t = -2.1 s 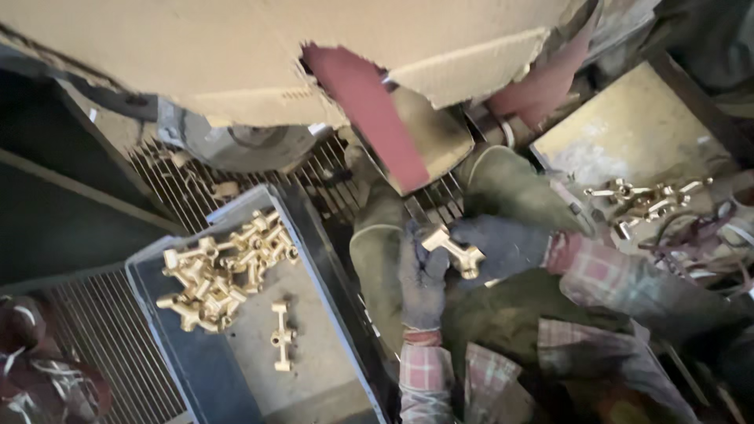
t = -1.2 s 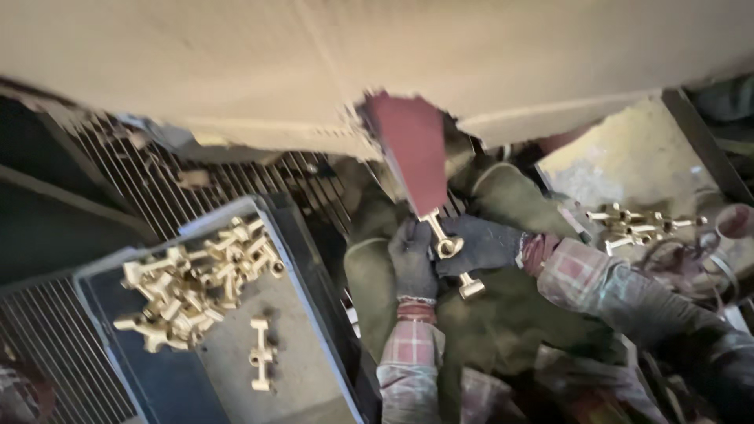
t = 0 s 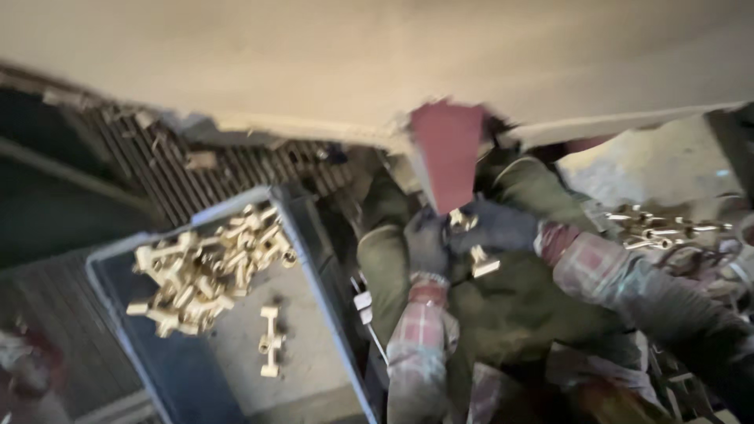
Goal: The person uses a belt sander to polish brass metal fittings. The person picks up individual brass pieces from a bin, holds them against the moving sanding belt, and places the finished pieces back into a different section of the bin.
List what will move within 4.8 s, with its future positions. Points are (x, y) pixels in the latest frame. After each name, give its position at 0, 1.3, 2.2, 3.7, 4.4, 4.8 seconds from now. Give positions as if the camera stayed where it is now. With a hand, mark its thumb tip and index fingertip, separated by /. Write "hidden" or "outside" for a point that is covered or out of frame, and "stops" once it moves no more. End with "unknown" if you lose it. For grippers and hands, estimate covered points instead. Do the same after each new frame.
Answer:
brass three-port fitting: (467, 226) (539, 258) (491, 160) (543, 249) (475, 157) (492, 170)
left hand: (445, 214)/(443, 207) (471, 294)/(463, 252) (447, 193)/(463, 193) (458, 290)/(467, 267) (440, 196)/(457, 189) (441, 193)/(461, 191)
right hand: (457, 248)/(444, 230) (530, 282)/(524, 236) (476, 161)/(471, 168) (549, 268)/(527, 247) (471, 160)/(467, 175) (491, 170)/(479, 178)

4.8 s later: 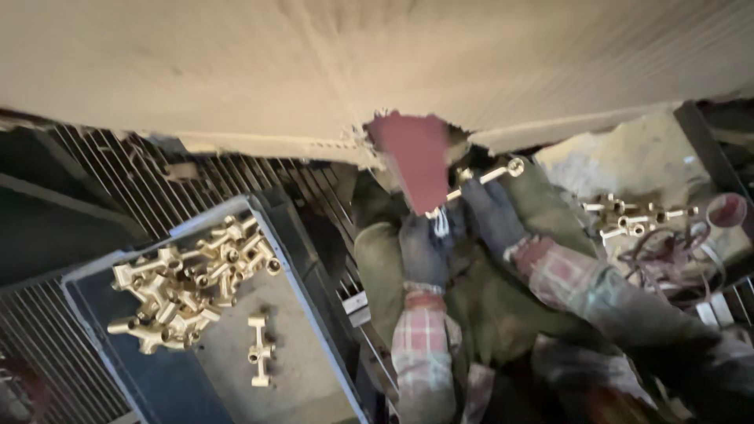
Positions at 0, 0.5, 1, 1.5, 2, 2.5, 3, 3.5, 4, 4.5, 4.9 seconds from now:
brass three-port fitting: (470, 184) (470, 194) (605, 255) (645, 224) hidden hidden hidden hidden hidden hidden hidden
brass three-port fitting: (259, 351) (259, 351) (259, 351) (259, 351) (259, 351) (278, 380) outside (491, 364) (478, 360) (440, 271) (442, 241)
left hand: (422, 210)/(441, 207) (426, 211)/(448, 209) (503, 261)/(518, 245) (493, 262)/(502, 245) (459, 295)/(468, 276) (305, 330)/(270, 338) outside (400, 352)/(378, 350) (456, 339)/(433, 305) (418, 236)/(419, 230) (426, 229)/(430, 214)
right hand: (469, 184)/(458, 192) (464, 193)/(456, 206) (592, 278)/(587, 233) (657, 254)/(652, 226) (544, 268)/(535, 242) (502, 293)/(495, 278) (466, 408)/(429, 357) (509, 374)/(477, 330) (477, 355)/(459, 338) (432, 290)/(422, 258) (430, 261)/(415, 230)

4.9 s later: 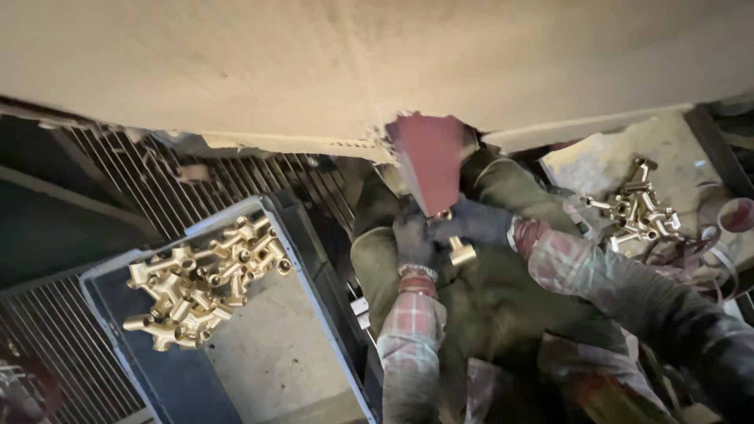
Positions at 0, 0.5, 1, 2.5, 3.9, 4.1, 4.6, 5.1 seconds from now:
brass three-port fitting: (445, 219) (445, 239) (450, 234) (486, 346) (451, 243) (451, 246) (454, 240) (439, 215)
left hand: (430, 213)/(434, 199) (421, 213)/(416, 206) (428, 212)/(426, 202) (499, 305)/(477, 282) (428, 221)/(427, 223) (429, 223)/(428, 216) (433, 219)/(435, 211) (424, 207)/(431, 205)
right hand: (433, 240)/(420, 211) (436, 263)/(420, 237) (441, 257)/(428, 233) (508, 345)/(478, 317) (444, 265)/(429, 242) (441, 264)/(433, 250) (448, 265)/(430, 244) (434, 238)/(431, 235)

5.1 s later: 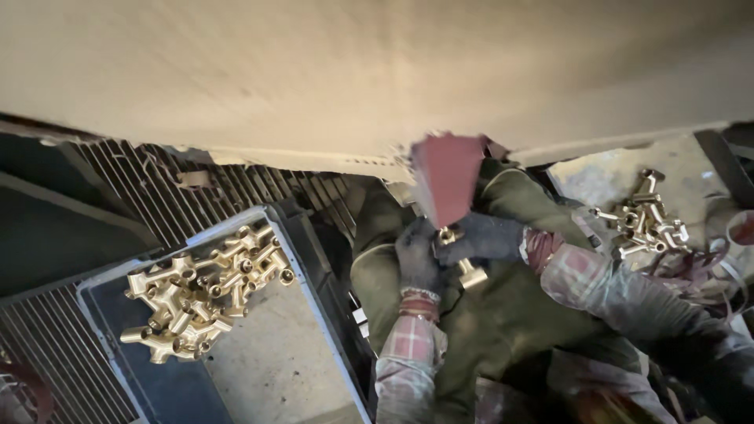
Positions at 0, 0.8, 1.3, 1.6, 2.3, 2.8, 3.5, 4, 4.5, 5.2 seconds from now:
brass three-port fitting: (449, 237) (508, 320) (494, 300) (556, 284) (464, 178) (476, 190) (503, 241) (521, 275) (525, 275) (471, 177)
left hand: (430, 224)/(438, 221) (507, 345)/(479, 299) (504, 345)/(458, 306) (462, 322)/(470, 285) (449, 228)/(457, 218) (432, 212)/(446, 208) (435, 252)/(449, 238) (454, 284)/(463, 264) (451, 305)/(459, 284) (437, 215)/(448, 210)
right hand: (442, 258)/(438, 253) (544, 350)/(492, 320) (495, 324)/(479, 306) (514, 319)/(496, 287) (457, 181)/(461, 186) (467, 187)/(464, 202) (497, 264)/(486, 234) (525, 274)/(507, 240) (517, 288)/(503, 253) (466, 175)/(461, 182)

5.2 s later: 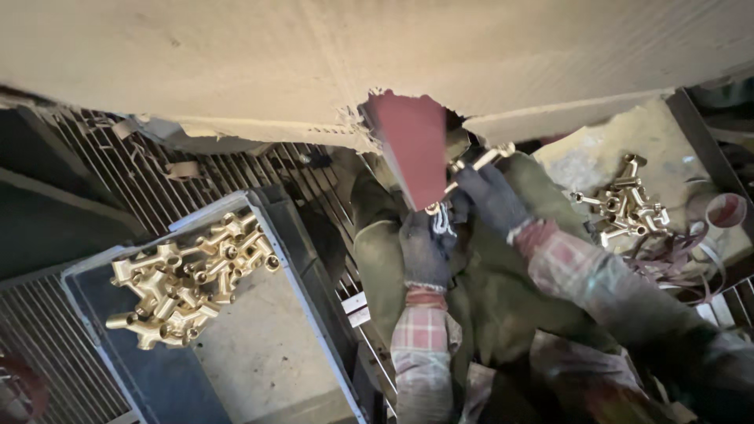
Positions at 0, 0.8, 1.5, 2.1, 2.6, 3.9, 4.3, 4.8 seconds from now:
brass three-port fitting: (465, 173) (492, 207) (493, 288) (443, 243) (440, 247) (430, 224) (475, 312) (491, 334)
left hand: (431, 211)/(442, 206) (432, 231)/(449, 224) (440, 288)/(427, 263) (424, 227)/(428, 220) (416, 224)/(415, 215) (429, 227)/(427, 213) (438, 292)/(424, 258) (471, 334)/(454, 302)
right hand: (460, 171)/(455, 178) (485, 224)/(472, 202) (488, 303)/(468, 266) (434, 272)/(422, 248) (434, 274)/(421, 244) (425, 248)/(428, 244) (483, 345)/(456, 308) (506, 362)/(479, 321)

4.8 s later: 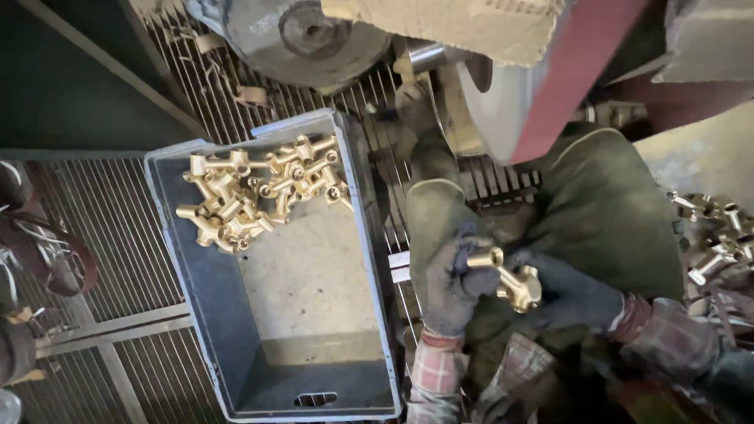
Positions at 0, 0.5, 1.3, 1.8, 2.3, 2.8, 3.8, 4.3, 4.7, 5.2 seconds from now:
brass three-port fitting: (518, 286) (495, 254) (484, 191) (485, 207) (488, 212) (489, 181) (499, 255) (566, 242) (516, 141) (527, 131)
left hand: (501, 279)/(487, 250) (479, 232)/(475, 209) (468, 179)/(476, 170) (465, 184)/(468, 180) (470, 188)/(468, 180) (484, 187)/(482, 170) (559, 291)/(521, 253) (479, 266)/(482, 232) (474, 184)/(488, 178) (471, 159)/(489, 158)
right hand: (528, 315)/(505, 277) (485, 277)/(474, 247) (477, 213)/(461, 187) (475, 226)/(464, 203) (480, 235)/(467, 211) (472, 200)/(471, 196) (553, 303)/(536, 270) (559, 260)/(534, 229) (515, 152)/(506, 151) (526, 127)/(515, 136)

